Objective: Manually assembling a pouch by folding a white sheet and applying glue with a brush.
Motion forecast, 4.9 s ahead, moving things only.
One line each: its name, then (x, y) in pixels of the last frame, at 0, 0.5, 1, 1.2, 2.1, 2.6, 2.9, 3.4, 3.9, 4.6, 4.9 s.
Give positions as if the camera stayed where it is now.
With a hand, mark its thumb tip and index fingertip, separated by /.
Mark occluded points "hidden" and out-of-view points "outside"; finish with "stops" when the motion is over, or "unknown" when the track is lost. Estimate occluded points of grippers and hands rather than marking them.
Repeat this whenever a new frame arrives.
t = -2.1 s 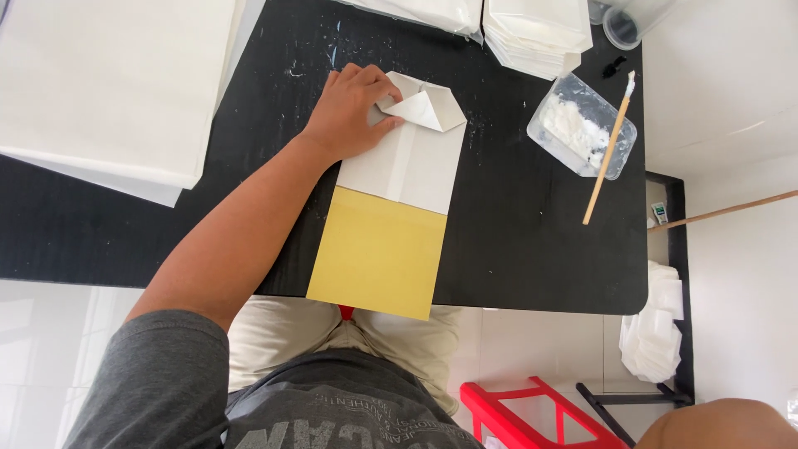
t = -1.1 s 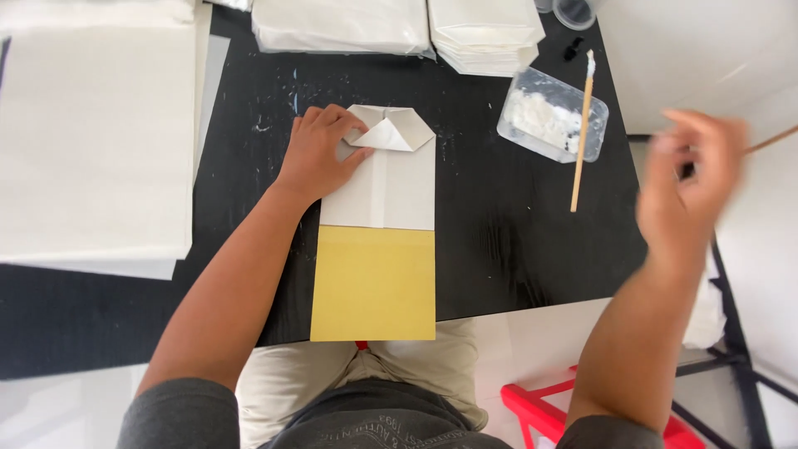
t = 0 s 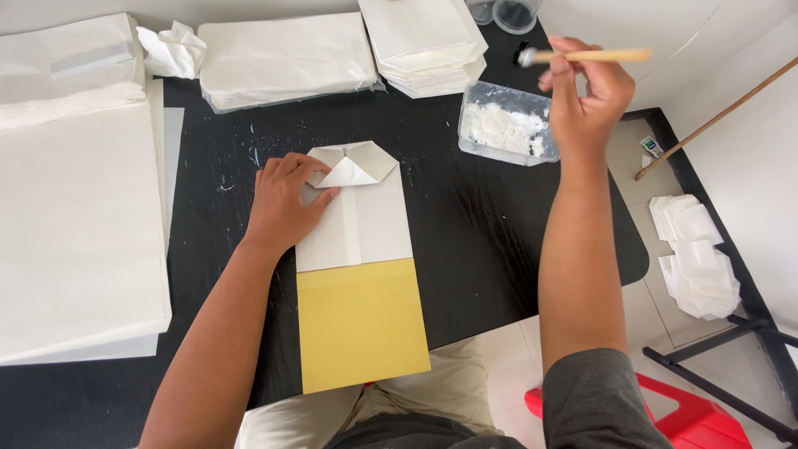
wooden-handled glue brush: (586, 56) (638, 66) (615, 69) (600, 70) (609, 85) (567, 88) (529, 97) (426, 90) (410, 113) stops
left hand: (333, 191)/(327, 174) (333, 191)/(327, 172) (333, 190)/(328, 172) (333, 190)/(327, 171) (333, 190)/(327, 155) (343, 197)/(354, 165) (365, 213)/(361, 186) (387, 239)/(366, 195) (394, 242)/(370, 200) stops
right hand: (556, 59)/(552, 44) (586, 68)/(590, 65) (564, 82)/(573, 56) (555, 86)/(563, 60) (586, 84)/(596, 63) (555, 86)/(555, 65) (505, 103)/(509, 79) (370, 122)/(372, 93) (360, 146)/(360, 121) (357, 149)/(352, 126) (358, 149)/(353, 125)

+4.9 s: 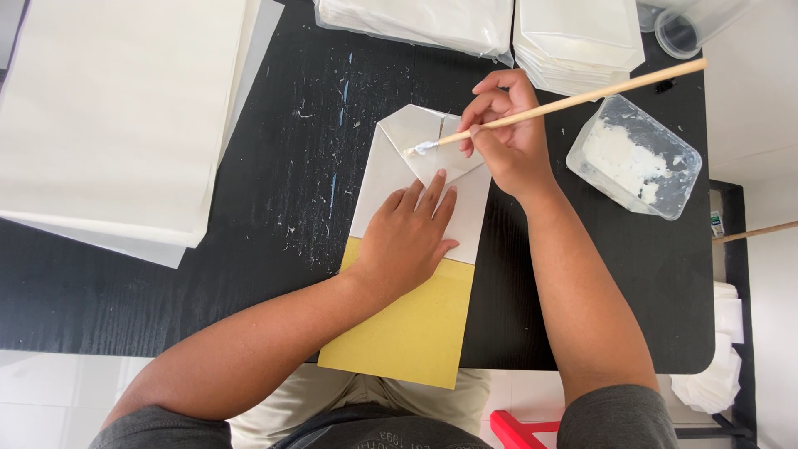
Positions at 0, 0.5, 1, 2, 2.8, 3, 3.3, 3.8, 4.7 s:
wooden-handled glue brush: (554, 106) (552, 84) (529, 88) (546, 81) (536, 89) (580, 90) (602, 108) (580, 133) (591, 134)
left hand: (455, 243)/(450, 189) (460, 252)/(459, 194) (460, 254)/(460, 197) (460, 254)/(464, 203) (460, 255)/(463, 204) (458, 255)/(444, 227) (414, 193)/(430, 152) (419, 186)/(432, 171) (420, 185)/(432, 173)
right hand: (472, 127)/(480, 98) (467, 110)/(476, 91) (476, 99)/(485, 87) (467, 101)/(475, 87) (489, 92)/(496, 82) (519, 94)/(528, 82) (526, 114)/(537, 105) (515, 141)/(525, 124) (512, 144)/(526, 129)

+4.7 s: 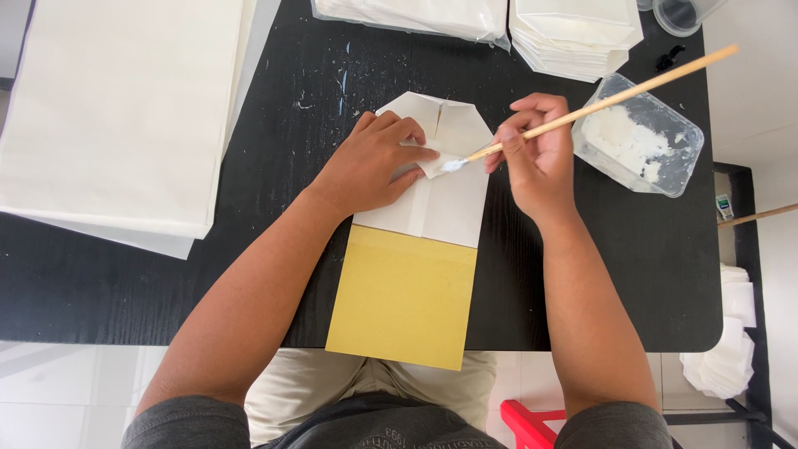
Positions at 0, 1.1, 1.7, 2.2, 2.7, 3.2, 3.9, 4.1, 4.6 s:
wooden-handled glue brush: (586, 111) outside outside outside outside (603, 129) (574, 136) (582, 141) (587, 140)
right hand: (509, 124)/(522, 109) (743, 97)/(753, 95) (735, 96)/(748, 95) (717, 98)/(730, 95) (736, 93)/(740, 91) (526, 129)/(555, 107) (503, 135)/(525, 118) (517, 132)/(539, 118) (518, 134)/(542, 120)

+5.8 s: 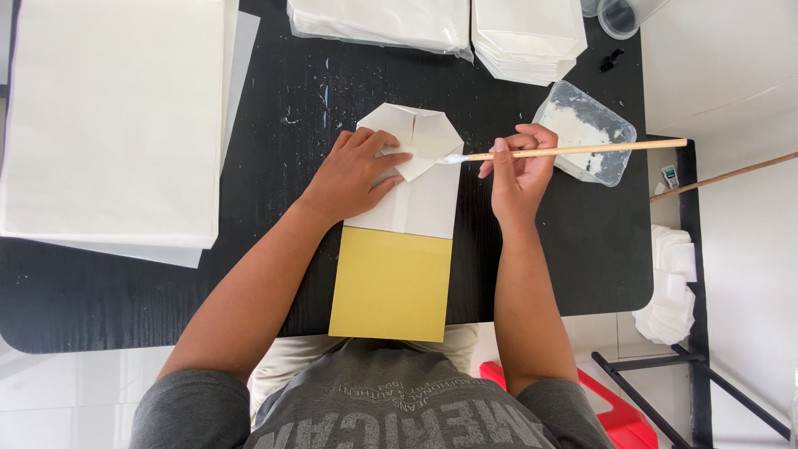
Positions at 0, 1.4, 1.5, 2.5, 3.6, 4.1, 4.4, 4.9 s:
wooden-handled glue brush: (562, 151) (615, 174) (609, 173) (611, 151) (613, 172) stops
left hand: (400, 178)/(406, 162) (401, 180)/(409, 162) (401, 180)/(410, 162) (398, 180)/(407, 160) (398, 179)/(407, 155) (389, 155)/(399, 132) (393, 155)/(400, 131) (395, 147)/(399, 133)
right hand: (499, 142)/(516, 132) (607, 162)/(610, 129) (596, 188)/(616, 132) (609, 159)/(630, 132) (487, 174)/(484, 133) (430, 168)/(423, 128) (422, 160)/(423, 121) (414, 151)/(422, 130)

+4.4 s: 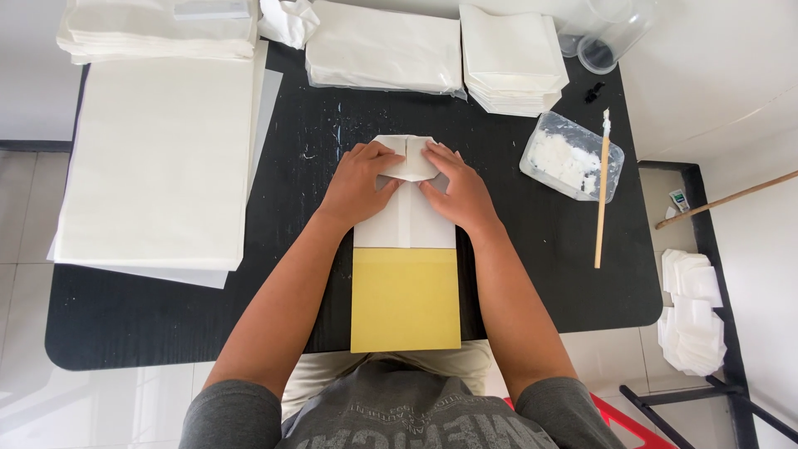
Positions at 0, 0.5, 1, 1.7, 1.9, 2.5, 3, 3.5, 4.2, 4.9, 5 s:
left hand: (397, 183)/(403, 162) (399, 175)/(401, 163) (397, 171)/(398, 156) (393, 189)/(393, 174) (388, 187)/(390, 176) (411, 189)/(408, 159) (406, 188)/(404, 163) (383, 176)/(387, 162) (401, 182)/(398, 162) (396, 180)/(393, 162) (403, 182)/(399, 156)
right hand: (423, 185)/(423, 152) (416, 178)/(422, 160) (419, 167)/(424, 160) (427, 176)/(428, 178) (404, 182)/(403, 160) (414, 191)/(417, 164) (413, 187)/(419, 156) (409, 192)/(419, 153) (411, 188)/(415, 155) (421, 185)/(433, 153) (418, 184)/(430, 150)

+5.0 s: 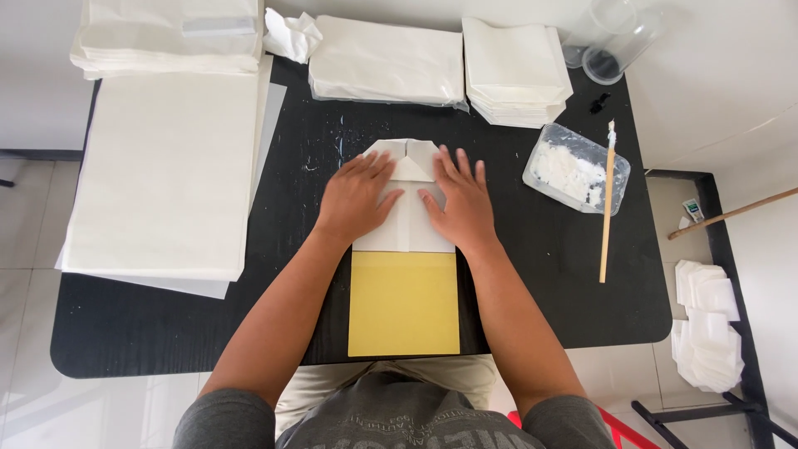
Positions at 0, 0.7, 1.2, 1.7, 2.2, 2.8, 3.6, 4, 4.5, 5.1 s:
wooden-handled glue brush: (607, 202) (607, 202) (606, 195) (697, 182) (721, 153) (689, 155) (604, 125) (524, 113) (503, 148) (473, 147)
left hand: (402, 193)/(398, 166) (398, 187)/(393, 171) (399, 187)/(394, 170) (396, 184)/(393, 169) (395, 185)/(392, 168) (393, 184)/(391, 168) (385, 173)/(388, 151) (404, 190)/(410, 172) (434, 209)/(421, 159) (434, 210)/(419, 165)
right hand: (418, 194)/(429, 161) (568, 176)/(571, 173) (585, 200)/(587, 197) (676, 178)/(674, 160) (682, 150)/(666, 151) (657, 151)/(645, 151) (610, 120)/(603, 103) (505, 106)/(516, 93) (456, 139)/(477, 117) (422, 146)/(436, 123)

